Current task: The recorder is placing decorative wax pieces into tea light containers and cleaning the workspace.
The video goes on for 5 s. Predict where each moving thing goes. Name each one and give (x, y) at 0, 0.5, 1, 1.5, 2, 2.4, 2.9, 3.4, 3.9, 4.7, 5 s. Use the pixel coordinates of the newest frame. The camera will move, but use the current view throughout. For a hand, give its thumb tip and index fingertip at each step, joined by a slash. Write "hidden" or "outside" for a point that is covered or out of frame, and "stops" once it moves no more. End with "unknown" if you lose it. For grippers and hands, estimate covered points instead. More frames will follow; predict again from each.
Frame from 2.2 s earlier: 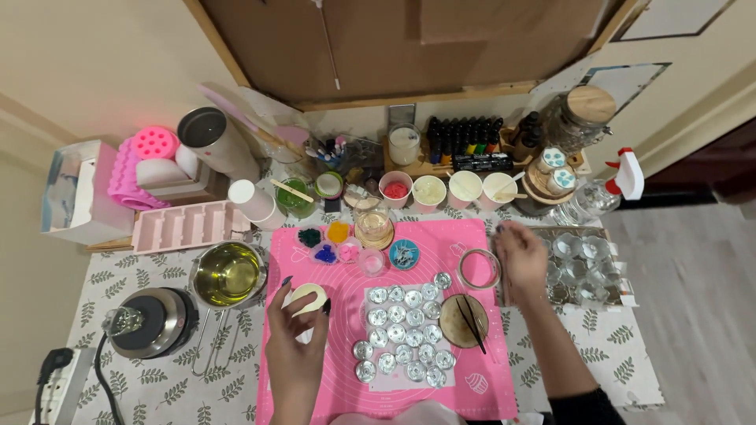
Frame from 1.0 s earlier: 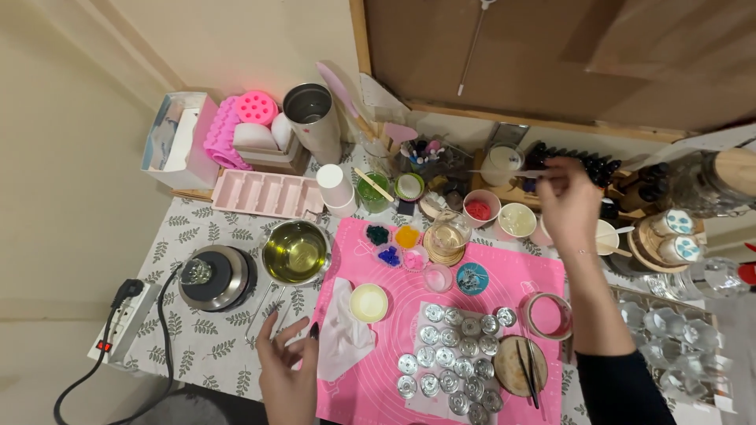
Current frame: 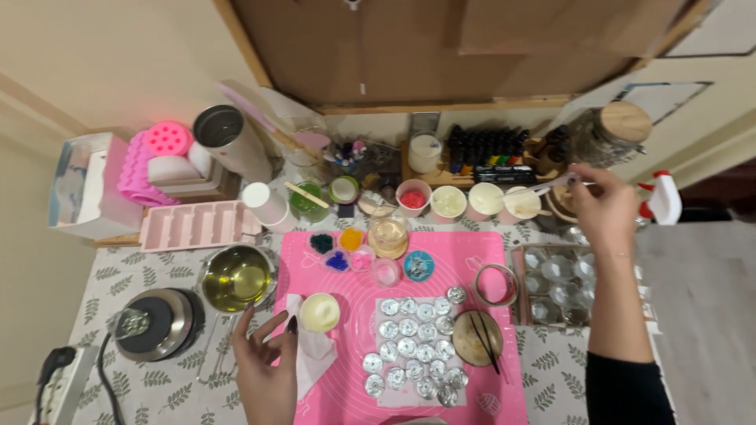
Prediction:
clear plastic pipette: (539, 188) (515, 180) (512, 183) (538, 193) stops
clear glass tool jar: (348, 166) (348, 166) (348, 166) (348, 166) (348, 166) (348, 166) (348, 166) (348, 166) (351, 147) (344, 145) (365, 146)
bunch of blue sculpting tools: (345, 152) (345, 152) (345, 152) (345, 152) (345, 152) (345, 152) (345, 152) (345, 152) (350, 135) (343, 136) (365, 136)
left hand: (289, 335)/(250, 310) (300, 336)/(260, 311) (296, 338)/(256, 312) (270, 344)/(287, 342) (255, 366)/(249, 338) (252, 364)/(272, 330) (217, 350)/(183, 318) (194, 306)/(151, 278) (202, 307)/(163, 276) (216, 281)/(177, 250) (239, 269)/(202, 236)
right hand: (577, 182)/(577, 167) (530, 173)/(529, 163) (519, 188)/(519, 168) (481, 204)/(479, 194) (458, 259)/(446, 260) (441, 278)/(430, 273) (381, 175)/(394, 148) (361, 172)/(375, 142) (344, 149)/(365, 115) (337, 154)/(350, 119) (350, 152)/(371, 117)

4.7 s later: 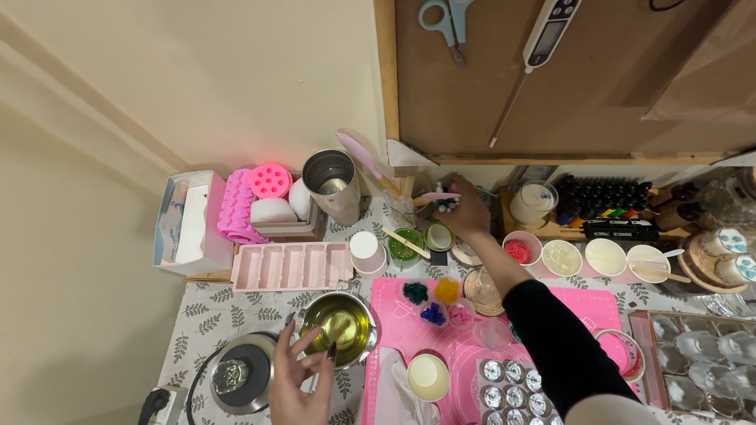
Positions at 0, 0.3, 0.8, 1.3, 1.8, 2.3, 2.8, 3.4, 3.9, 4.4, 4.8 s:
clear glass tool jar: (446, 205) (484, 217) (500, 391) outside outside outside outside outside outside outside outside
bunch of blue sculpting tools: (445, 196) (485, 205) (548, 379) outside outside outside outside outside outside stops
left hand: (326, 359)/(287, 320) (356, 352)/(316, 309) outside/(466, 343) outside outside outside outside outside outside outside outside
right hand: (435, 213)/(451, 177) (462, 218)/(489, 184) (506, 397)/(514, 329) outside/(564, 417) outside outside outside outside outside outside outside

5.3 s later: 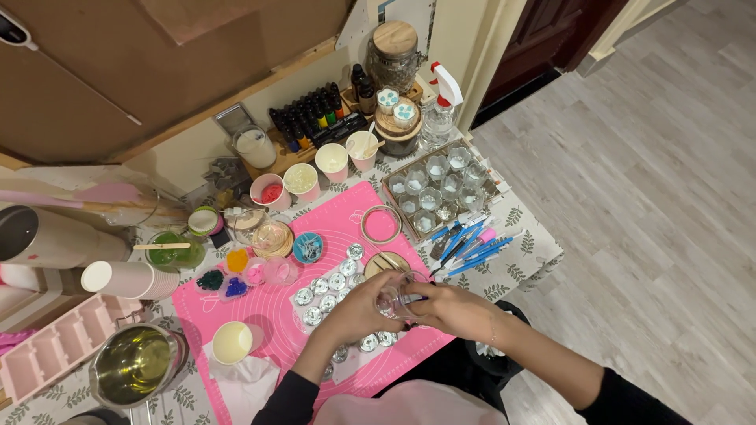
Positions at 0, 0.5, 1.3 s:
clear glass tool jar: (397, 299) (410, 291) (384, 292)
green and purple lighters: (405, 301) (454, 284) (470, 277)
left hand: (402, 328)/(402, 274) (412, 321)/(412, 271) (395, 321)/(386, 270)
right hand: (416, 324)/(402, 316) (464, 298)/(443, 281) (471, 278)/(487, 263)

